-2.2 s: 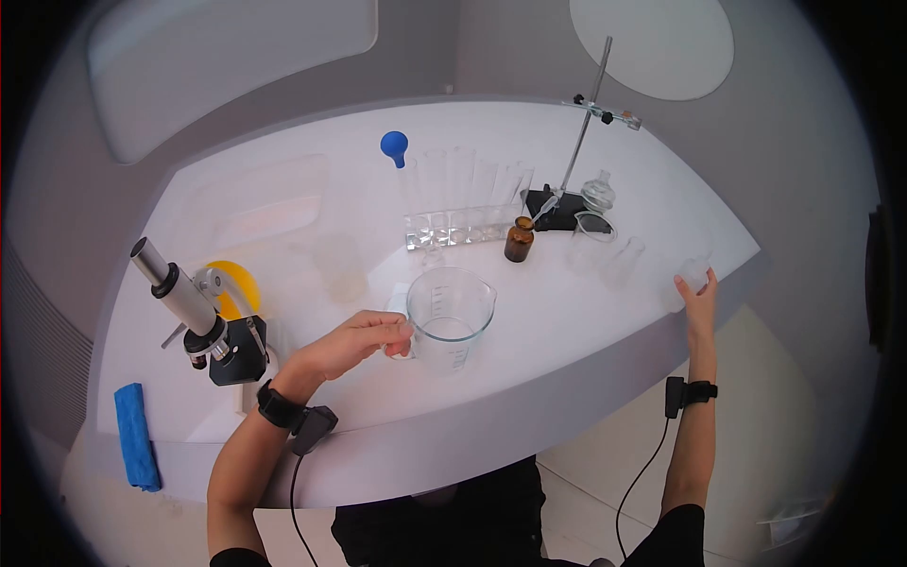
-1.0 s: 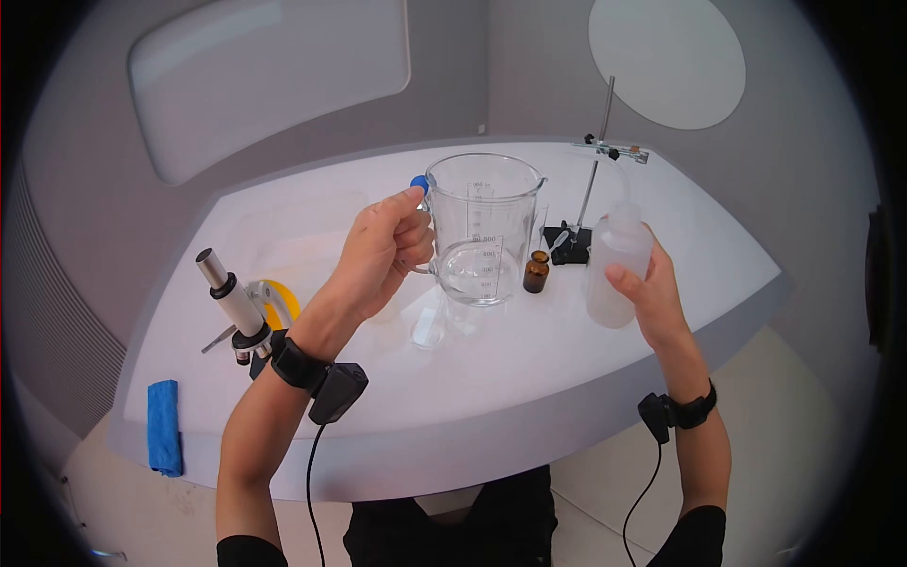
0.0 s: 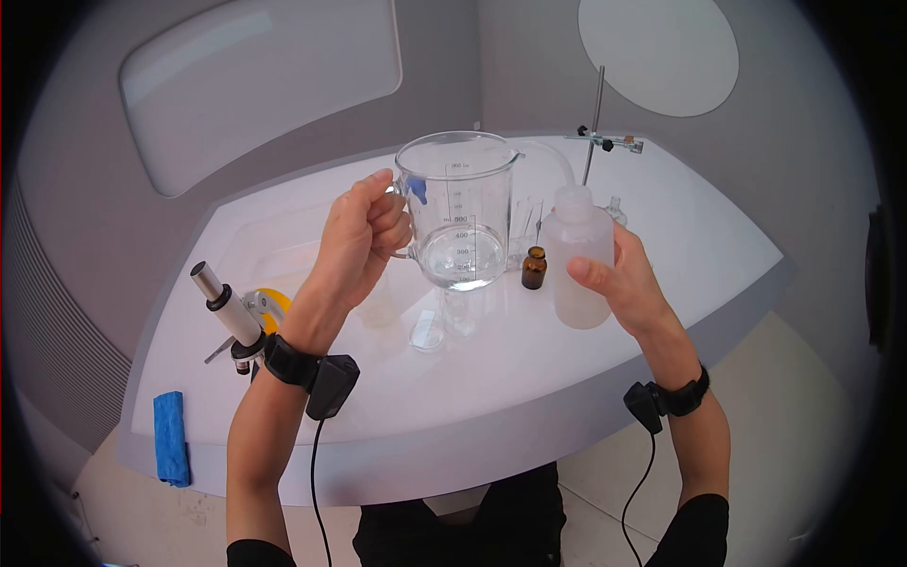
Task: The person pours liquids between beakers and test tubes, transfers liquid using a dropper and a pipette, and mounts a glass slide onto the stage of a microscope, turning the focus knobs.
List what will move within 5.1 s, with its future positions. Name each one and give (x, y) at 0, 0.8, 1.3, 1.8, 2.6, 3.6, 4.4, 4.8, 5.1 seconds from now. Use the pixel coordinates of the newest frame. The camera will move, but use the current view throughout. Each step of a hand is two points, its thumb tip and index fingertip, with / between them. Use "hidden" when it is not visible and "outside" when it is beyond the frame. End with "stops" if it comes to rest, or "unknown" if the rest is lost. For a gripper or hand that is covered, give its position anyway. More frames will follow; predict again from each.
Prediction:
glass measuring jug with handle: (458, 210) (461, 210) (465, 213) (467, 215) (448, 210) (483, 309) (476, 325) (457, 324) (444, 325)
translucent plastic wash bottle: (581, 259) (570, 262) (571, 263) (573, 263) (688, 263) (691, 287) (675, 276) stops
left hand: (384, 170)/(362, 216) (389, 168)/(367, 211) (390, 169)/(369, 214) (396, 171)/(374, 215) (374, 170)/(355, 213) (431, 294)/(422, 319) (436, 329)/(434, 350) (436, 341)/(425, 364) (459, 359)/(457, 381)
right hand: (569, 263)/(560, 218) (562, 269)/(552, 225) (560, 272)/(550, 226) (562, 271)/(554, 225) (705, 248)/(692, 226) (679, 286)/(701, 277) (661, 291)/(669, 274) (601, 323)/(604, 320) (535, 377)/(535, 370)

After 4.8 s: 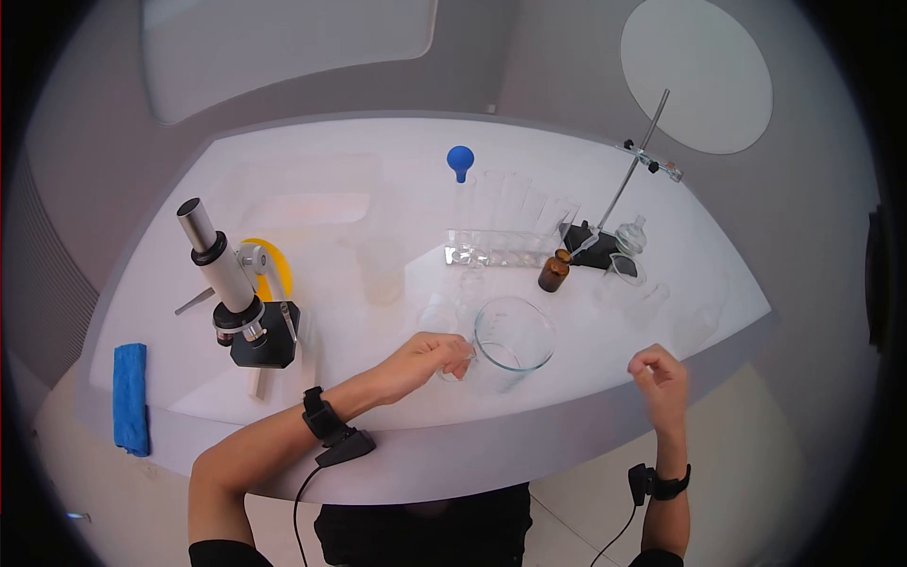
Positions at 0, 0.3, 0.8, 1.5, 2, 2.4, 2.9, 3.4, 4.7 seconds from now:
glass measuring jug with handle: (509, 344) (506, 351) (514, 356) (584, 335) (607, 323) (607, 323) (607, 323) (607, 323) (610, 333)
left hand: (466, 347)/(448, 371) (494, 379)/(480, 398) (519, 415)/(535, 396) (416, 343)/(408, 319) (384, 300)/(353, 286) (380, 300)/(347, 271) (373, 284)/(372, 283) (371, 282)/(371, 287) (374, 300)/(343, 284)
right hand: (636, 367)/(639, 363) (565, 410)/(565, 402) (536, 394)/(530, 391) (633, 347)/(623, 359) (687, 327)/(690, 321) (472, 276)/(474, 262) (398, 232)/(408, 233) (519, 229)/(518, 237) (651, 355)/(651, 356)

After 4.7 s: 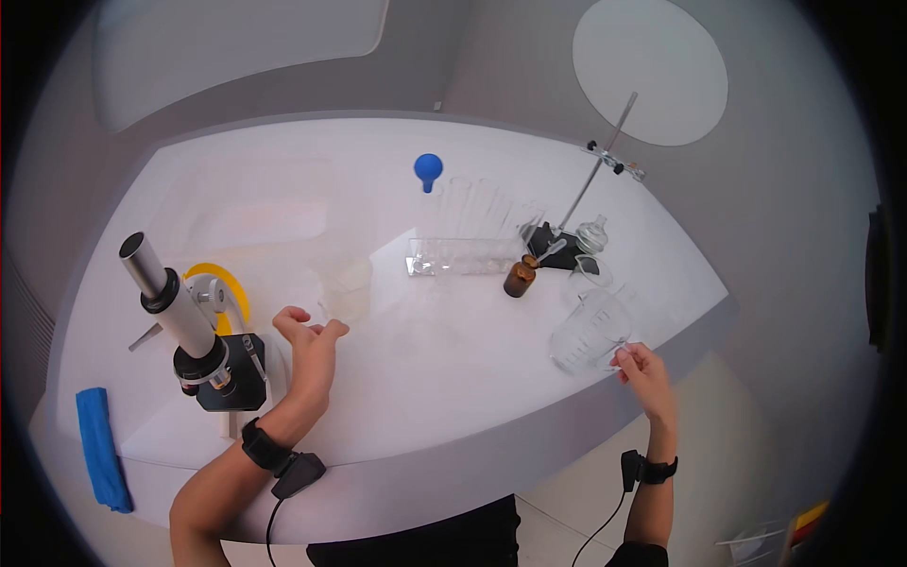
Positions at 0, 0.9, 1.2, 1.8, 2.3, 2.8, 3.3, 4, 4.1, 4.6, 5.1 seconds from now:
glass measuring jug with handle: (590, 335) (554, 347) (536, 347) (508, 357) (510, 346) (508, 352) (474, 324) (483, 326) stops
glass pipette with blue bulb: (428, 179) (428, 179) (428, 179) (485, 117) (676, 190) (585, 226) (542, 234) (548, 235) (550, 232) (551, 232) (552, 240)
left hand: (344, 327)/(308, 312) (499, 363)/(496, 356) (497, 371)/(491, 379) (473, 364)/(465, 382) (475, 371)/(457, 399) (469, 366)/(443, 394) (432, 336)/(413, 369) (440, 335)/(417, 368) stops
right hand: (630, 349)/(629, 350) (518, 427)/(512, 398) (464, 202)/(475, 169) (488, 112)/(495, 98) (716, 168)/(674, 149) (586, 257)/(573, 208) (548, 270)/(539, 233) (549, 262)/(538, 235) stops

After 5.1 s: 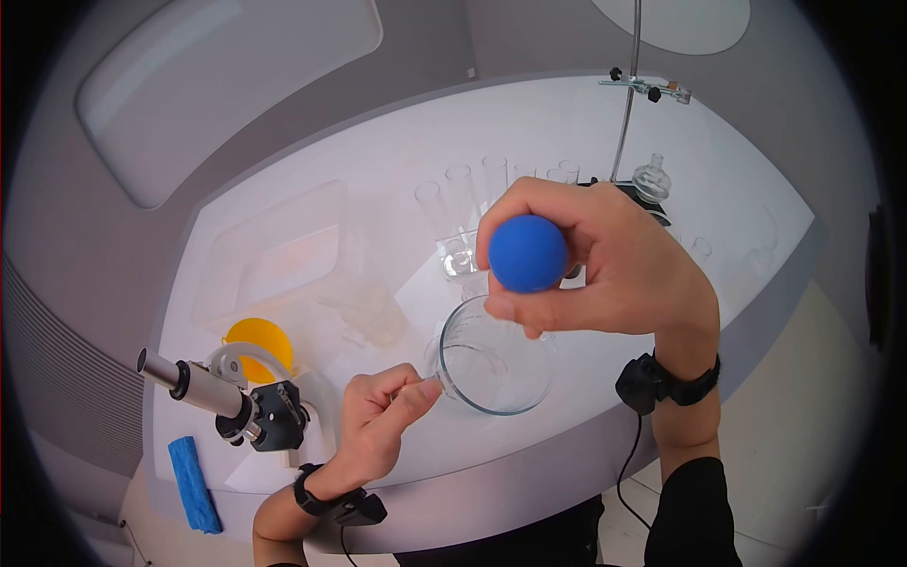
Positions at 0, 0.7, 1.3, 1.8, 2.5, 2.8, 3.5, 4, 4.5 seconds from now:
glass measuring jug with handle: (493, 357) (495, 359) (497, 372) (497, 372) (513, 383) (504, 409) (482, 408) (482, 396) (482, 394)
glass pipette with blue bulb: (527, 255) (523, 255) (507, 282) (513, 282) (608, 145) (635, 90) (657, 86) (564, 286) (624, 147)
left hand: (429, 384)/(410, 419) (427, 384)/(409, 419) (428, 382)/(407, 417) (427, 381)/(403, 418) (461, 390)/(439, 426) (477, 404)/(455, 435) (462, 399)/(440, 428) (451, 392)/(426, 428) (453, 389)/(435, 422)
right hand: (496, 300)/(499, 254) (490, 313)/(494, 256) (485, 355)/(475, 289) (489, 330)/(483, 269) (571, 143)/(551, 99) (646, 60)/(616, 49) (677, 57)/(641, 40) (540, 326)/(527, 169) (640, 162)/(589, 57)

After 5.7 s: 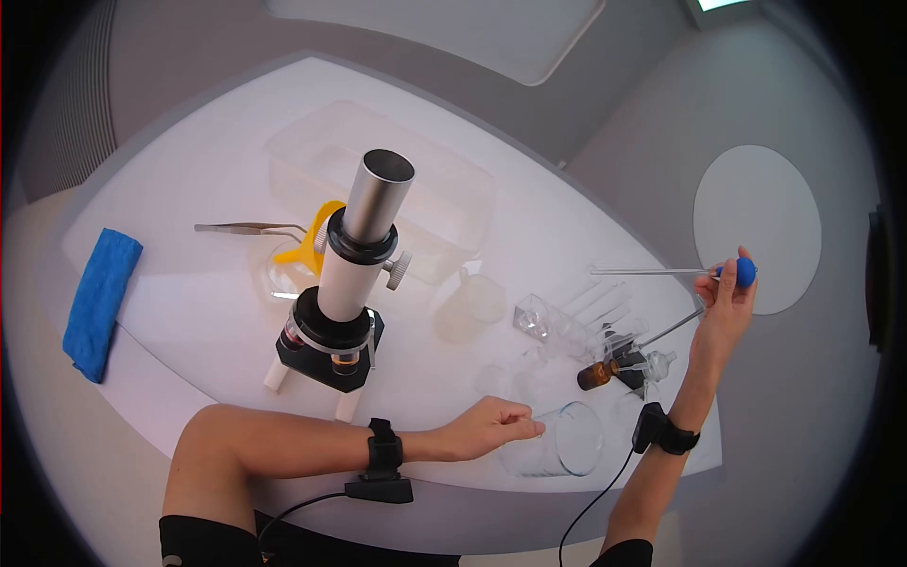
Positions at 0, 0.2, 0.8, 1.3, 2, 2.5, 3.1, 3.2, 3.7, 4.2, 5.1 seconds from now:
glass measuring jug with handle: (556, 441) (549, 446) (542, 451) (605, 430) (630, 443) (613, 440) (630, 440) stops
glass pipette with blue bulb: (727, 272) (695, 248) (600, 260) stops
small glass flask with clear funnel: hidden hidden hidden (531, 368) (531, 368) (531, 368) (531, 368) (531, 368) (545, 364) (575, 419) (576, 434)
left hand: (537, 426)/(503, 435) (539, 429)/(504, 438) (542, 427)/(505, 439) (543, 427)/(510, 444) (545, 499)/(550, 498) (537, 457)/(537, 468) (535, 457)/(541, 465) (534, 458)/(541, 466) (537, 463)/(542, 474) (538, 456)/(542, 469) (540, 452)/(539, 472)
right hand: (736, 261)/(739, 249) (688, 238)/(694, 225) (595, 269)/(615, 243) (624, 367)/(620, 360) (558, 503)/(569, 504) (618, 476)/(608, 486) (673, 461)/(674, 458) (666, 453)/(673, 445) (540, 361)/(549, 345) (572, 416)/(576, 411) (664, 450)/(652, 472)

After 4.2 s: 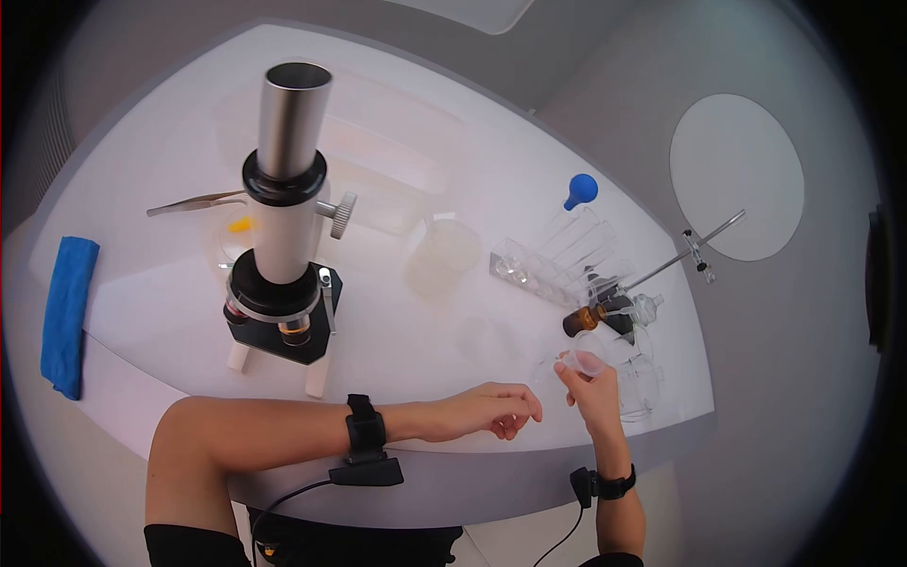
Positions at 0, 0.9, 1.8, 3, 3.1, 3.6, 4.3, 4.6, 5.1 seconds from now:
left hand: (530, 410)/(535, 424) (532, 406)/(533, 427) (531, 411)/(531, 427) (518, 417)/(508, 428) stops
right hand: (561, 363)/(564, 358) (658, 395)/(648, 419) (687, 377)/(689, 406) (682, 360)/(693, 388) stops

